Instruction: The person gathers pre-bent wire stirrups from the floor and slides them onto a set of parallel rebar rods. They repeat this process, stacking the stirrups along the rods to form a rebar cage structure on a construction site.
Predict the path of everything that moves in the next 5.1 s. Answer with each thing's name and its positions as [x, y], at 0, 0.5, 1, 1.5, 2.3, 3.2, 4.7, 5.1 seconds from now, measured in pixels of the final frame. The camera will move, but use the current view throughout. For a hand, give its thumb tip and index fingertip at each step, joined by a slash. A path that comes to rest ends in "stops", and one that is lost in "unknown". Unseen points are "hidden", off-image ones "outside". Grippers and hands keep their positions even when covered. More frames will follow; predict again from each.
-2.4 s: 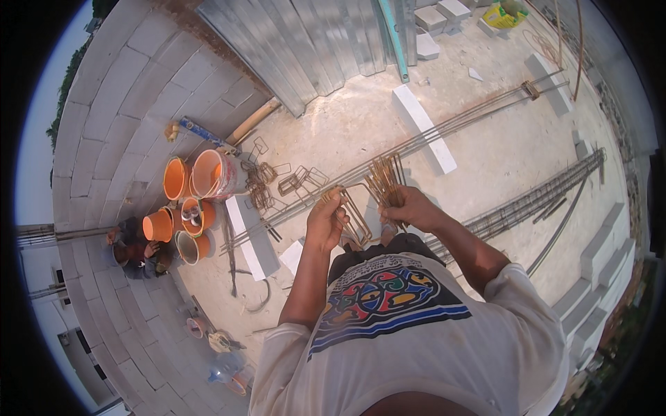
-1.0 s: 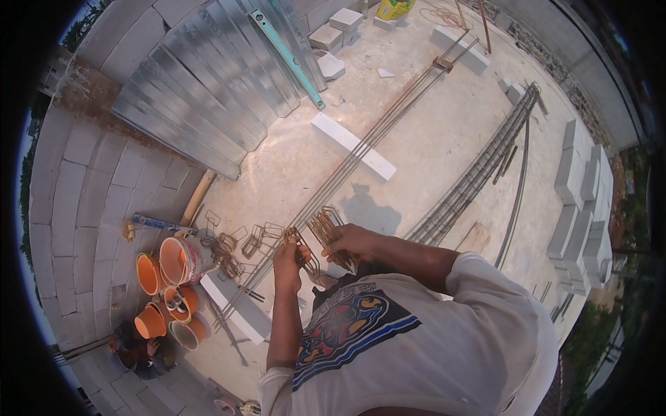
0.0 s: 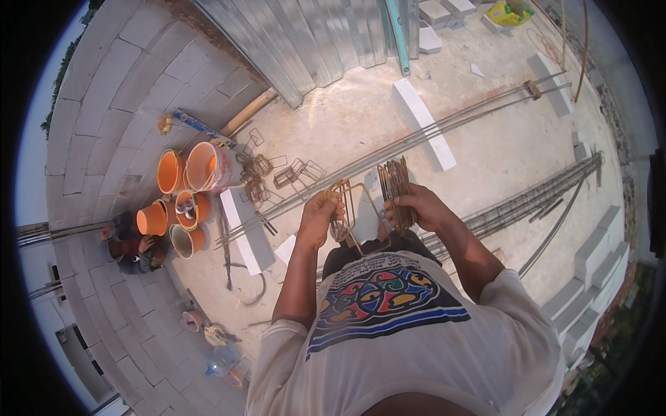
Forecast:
large bundle of rusty wire stirrups: [395, 189] [385, 194] [394, 212] [345, 209] [258, 235] [241, 276] [191, 255] [204, 269]
small bunch of wire stirrups: [351, 211] [346, 190] [305, 179] hidden hidden hidden hidden hidden
left hand: [335, 197]/[339, 198] [339, 184]/[344, 185] [307, 187]/[312, 191] [300, 176]/[305, 183] [248, 230]/[259, 218] [230, 271]/[239, 256] [191, 255]/[194, 251] [204, 266]/[206, 265]
right hand: [397, 199]/[391, 194] [381, 208]/[377, 202] [388, 219]/[388, 217] [340, 220]/[343, 218] [262, 238]/[267, 243] [243, 283]/[248, 282] [200, 259]/[203, 258] [232, 264]/[237, 261]

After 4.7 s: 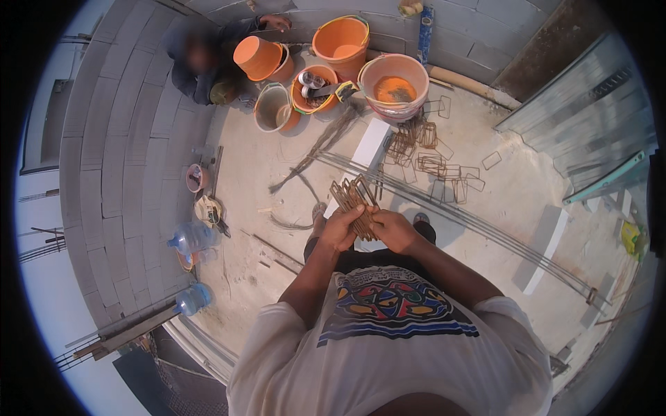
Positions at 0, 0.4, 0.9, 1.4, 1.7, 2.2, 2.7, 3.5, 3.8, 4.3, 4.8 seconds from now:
large bundle of rusty wire stirrups: [356, 204] [305, 191] [294, 163] [317, 160] [324, 163] [334, 167] [337, 170] [377, 196] [380, 194] stops
set of long parallel rebar rods: [466, 222] [466, 222] [466, 222] [466, 222] [466, 222] [401, 192] [397, 194] [404, 208] [411, 203] stops
left hand: [360, 207]/[363, 203] [308, 187]/[312, 187] [297, 160]/[299, 160] [320, 157]/[322, 158] [327, 162]/[329, 162] [337, 166]/[339, 167] [340, 170]/[342, 171] [382, 195]/[384, 196] [385, 193]/[388, 194] [380, 194]/[378, 189] [361, 193]/[363, 188]
right hand: [372, 228]/[371, 225] [361, 231]/[366, 230] [349, 229]/[353, 228] [355, 232]/[358, 234] [371, 209]/[369, 212] [389, 178]/[394, 185] [385, 191]/[390, 196] [386, 207]/[390, 208] [397, 198]/[398, 198] [397, 202]/[399, 202] [397, 207]/[400, 204]

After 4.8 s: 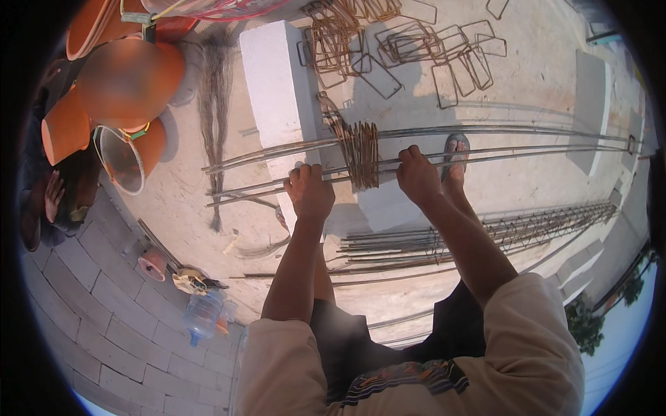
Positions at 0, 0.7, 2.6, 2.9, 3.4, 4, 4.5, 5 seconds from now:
large bundle of rusty wire stirrups: [362, 156] [351, 154] [379, 154] [384, 151] [390, 148] [406, 148] stops
set of long parallel rebar rods: [432, 145] [442, 145] [458, 147] [452, 143] stops
few rectangular wire stirrups: hidden [456, 142] [526, 143] stops
left hand: [320, 182]/[317, 168] [343, 161]/[344, 159] [313, 181]/[308, 166] [367, 190]/[367, 179] [400, 183]/[398, 171] [407, 175]/[404, 171] [397, 178]/[396, 177] [410, 172]/[409, 170]
right hand: [401, 165]/[402, 155] [455, 140]/[458, 150] [448, 194]/[452, 186] [399, 181]/[404, 175] [405, 167]/[402, 170] [419, 169]/[416, 173] [426, 168]/[420, 171] [419, 167]/[413, 177]

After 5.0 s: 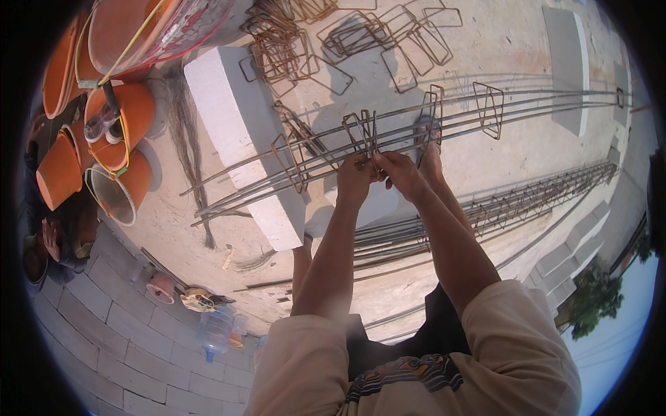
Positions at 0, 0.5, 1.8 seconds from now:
left hand: [370, 163]/[371, 162] [361, 160]/[361, 163] [354, 154]/[350, 155]
right hand: [377, 157]/[374, 168] [386, 159]/[388, 167] [386, 171]/[388, 173]

